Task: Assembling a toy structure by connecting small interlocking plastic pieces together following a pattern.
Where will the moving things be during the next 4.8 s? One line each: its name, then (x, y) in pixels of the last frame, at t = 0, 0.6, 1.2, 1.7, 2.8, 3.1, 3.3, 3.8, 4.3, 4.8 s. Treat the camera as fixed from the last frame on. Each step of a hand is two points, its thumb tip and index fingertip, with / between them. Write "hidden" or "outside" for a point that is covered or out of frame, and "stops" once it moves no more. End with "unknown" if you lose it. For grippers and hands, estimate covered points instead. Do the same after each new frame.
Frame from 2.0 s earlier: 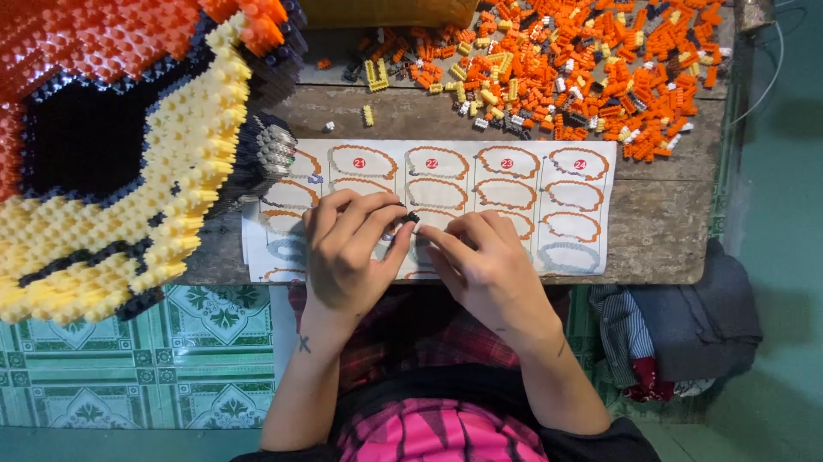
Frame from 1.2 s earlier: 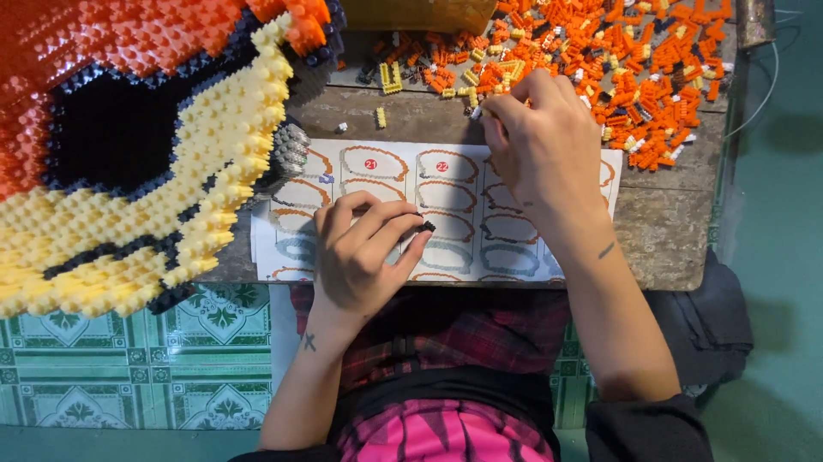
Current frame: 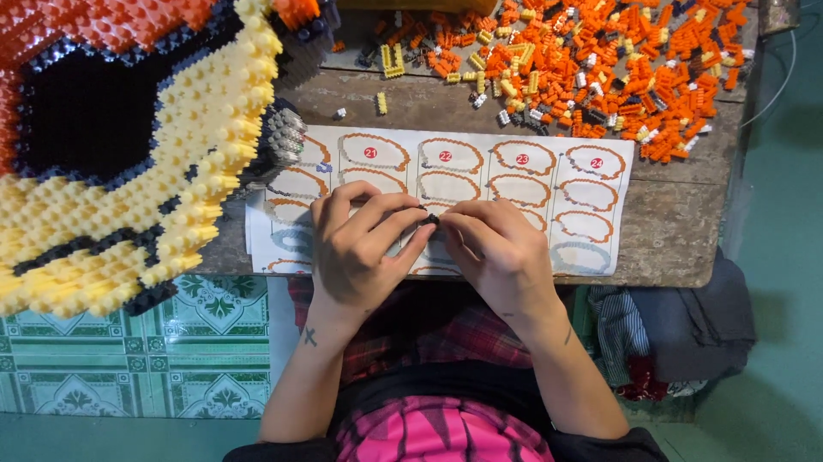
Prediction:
small yellow brick: hidden hidden hidden (475, 202) (446, 213) (445, 213) (444, 211) (443, 211) (445, 220) hidden
right hand: (451, 215)/(443, 218) (473, 191)/(466, 189) (497, 96)/(503, 87) (495, 206)/(479, 201) (463, 217)/(451, 214) (461, 219)/(452, 215) (459, 217)/(452, 220) (466, 217)/(450, 212) (526, 146)/(516, 131) (484, 80)/(477, 69)

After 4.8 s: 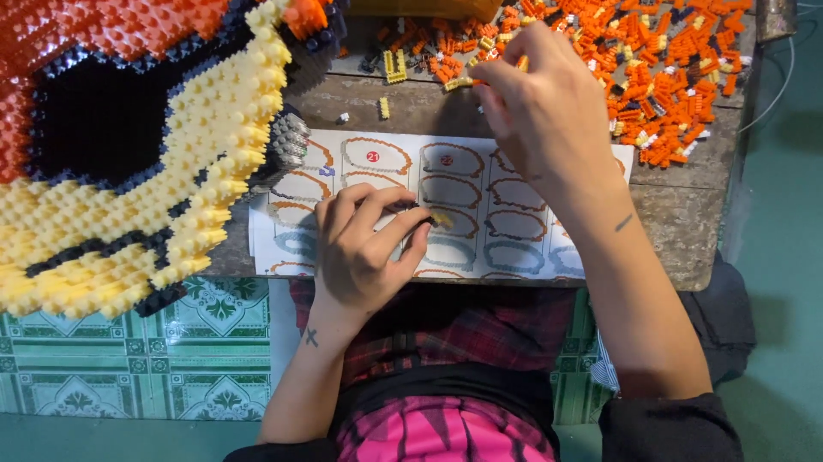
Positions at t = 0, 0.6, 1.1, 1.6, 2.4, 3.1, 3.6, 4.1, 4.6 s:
black and yellow brick strip: (436, 219) (436, 220) (435, 220) (440, 220) (449, 222) (450, 222) (453, 223) (451, 223) (447, 225)
small yellow brick: (458, 83) hidden hidden (495, 211) (464, 218) (460, 218) (466, 220) hidden hidden
left hand: (421, 225)/(424, 211) (419, 226)/(423, 212) (421, 226)/(423, 206) (434, 222)/(433, 219) (442, 228)/(437, 226) (440, 228)/(437, 229) (441, 227)/(438, 228) (442, 228)/(441, 229) (437, 226)/(436, 221)
right hand: (485, 86)/(478, 76) (462, 81)/(473, 88) (517, 207)/(514, 190) (506, 209)/(493, 217) (481, 220)/(469, 223) (472, 219)/(464, 220) (490, 223)/(473, 220) (484, 228)/(465, 217) (481, 229)/(462, 224)

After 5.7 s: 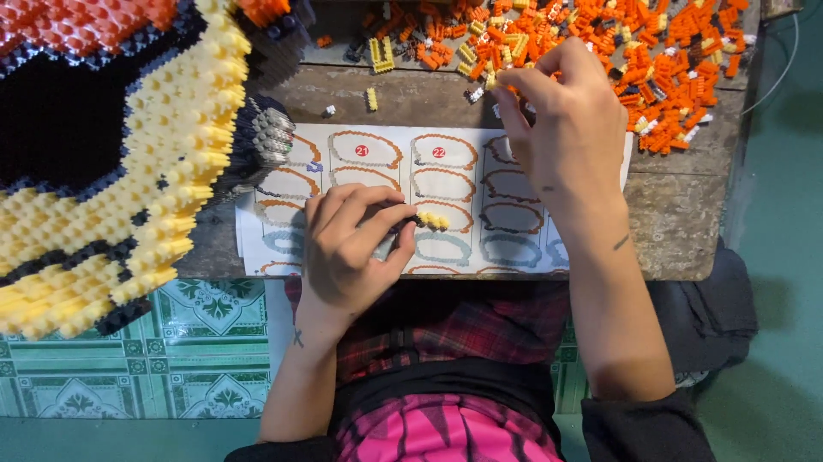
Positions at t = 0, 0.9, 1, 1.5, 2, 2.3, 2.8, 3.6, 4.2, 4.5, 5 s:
small yellow brick: (491, 81) (489, 211) (484, 212) (448, 222) (446, 221) (444, 221) (447, 221) (444, 220) hidden hidden hidden
left hand: (407, 225)/(412, 208) (425, 226)/(427, 221) (428, 227)/(433, 223) (429, 224)/(435, 223) (427, 224)/(433, 223) (427, 224)/(433, 224) (426, 225)/(435, 223) (427, 225)/(434, 224) (417, 229)/(429, 212) (402, 232)/(417, 202) (415, 227)/(411, 206)
right hand: (506, 93)/(502, 83) (505, 211)/(494, 214) (494, 218)/(482, 219) (469, 225)/(456, 226) (464, 226)/(452, 223) (462, 226)/(450, 223) (463, 225)/(453, 221) (462, 225)/(447, 222) (467, 227)/(466, 220) stops

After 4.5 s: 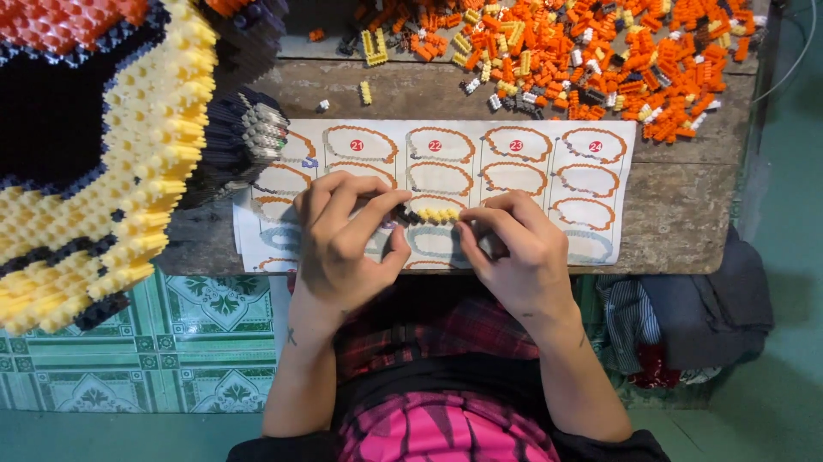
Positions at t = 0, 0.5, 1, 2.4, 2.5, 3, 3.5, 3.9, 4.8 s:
left hand: (401, 225)/(415, 195) (415, 221)/(409, 199) (418, 214)/(406, 195) (430, 213)/(406, 196) (432, 214)/(406, 195) (434, 220)/(406, 197) stops

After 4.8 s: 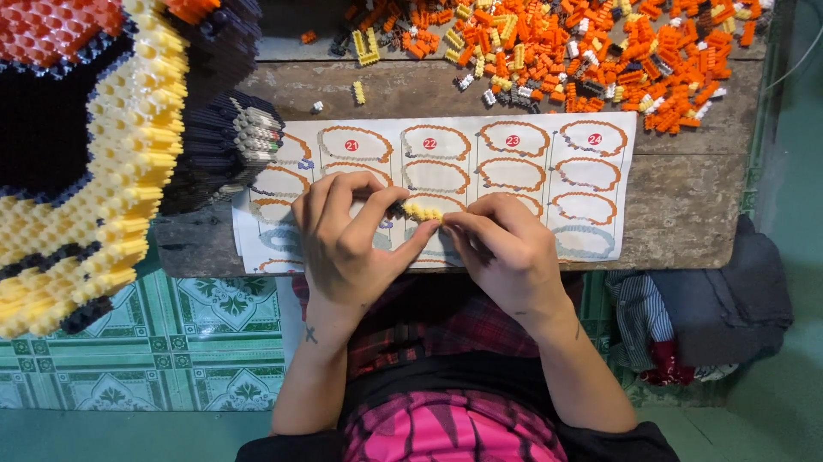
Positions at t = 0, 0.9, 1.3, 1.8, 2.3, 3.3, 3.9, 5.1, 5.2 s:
small yellow brick: (372, 42) (385, 66) (391, 76) (438, 142) (483, 204) (448, 217) (445, 217) hidden hidden
left hand: (436, 217)/(405, 197) (432, 217)/(395, 191) (430, 221)/(399, 195) (428, 220)/(403, 193) (431, 224)/(423, 218) (431, 225)/(431, 222) (433, 225)/(433, 220) (392, 141)/(395, 111) (412, 112)/(418, 89)
right hand: (460, 216)/(446, 220) (375, 62)/(384, 57) (413, 70)/(416, 66) (492, 210)/(493, 190) (499, 205)/(484, 210) (469, 217)/(453, 218) (466, 219)/(454, 222) (472, 217)/(458, 216) (471, 216)/(455, 215)

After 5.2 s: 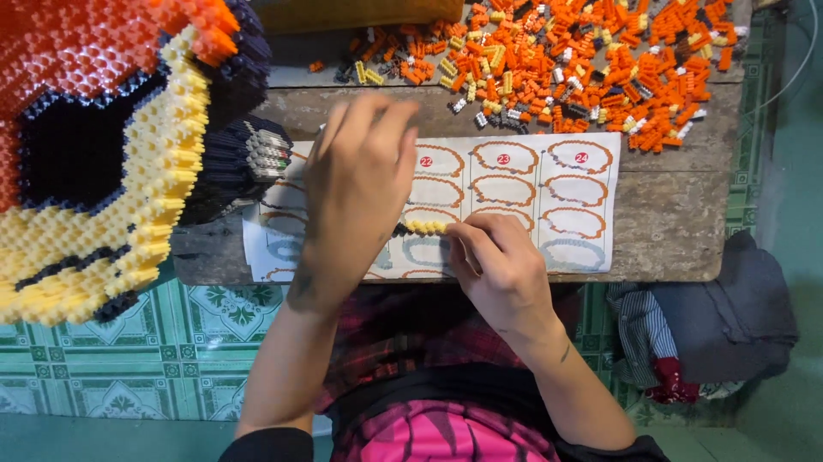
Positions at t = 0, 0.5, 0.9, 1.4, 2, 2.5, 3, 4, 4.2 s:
small yellow brick: (446, 82) hidden hidden hidden (478, 231) (470, 232) (456, 230) stops
small yellow brick: (361, 116) (361, 116) (361, 116) (361, 116) (361, 116) (361, 116) (361, 116) (361, 116) (380, 135)
left hand: (407, 133)/(413, 112) (437, 82)/(439, 75) (438, 280)/(442, 272) (425, 240)/(425, 235) (421, 243)/(425, 233) (449, 263)/(446, 230) (449, 255)/(450, 227) (376, 161)/(370, 124) (367, 118)/(359, 96)
right hand: (463, 227)/(447, 226) (464, 245)/(458, 228) (458, 261)/(440, 267) (496, 239)/(485, 239) (493, 228)/(482, 227) (481, 231)/(472, 234) (472, 227)/(462, 231) (464, 247)/(461, 236) (467, 250)/(465, 238)

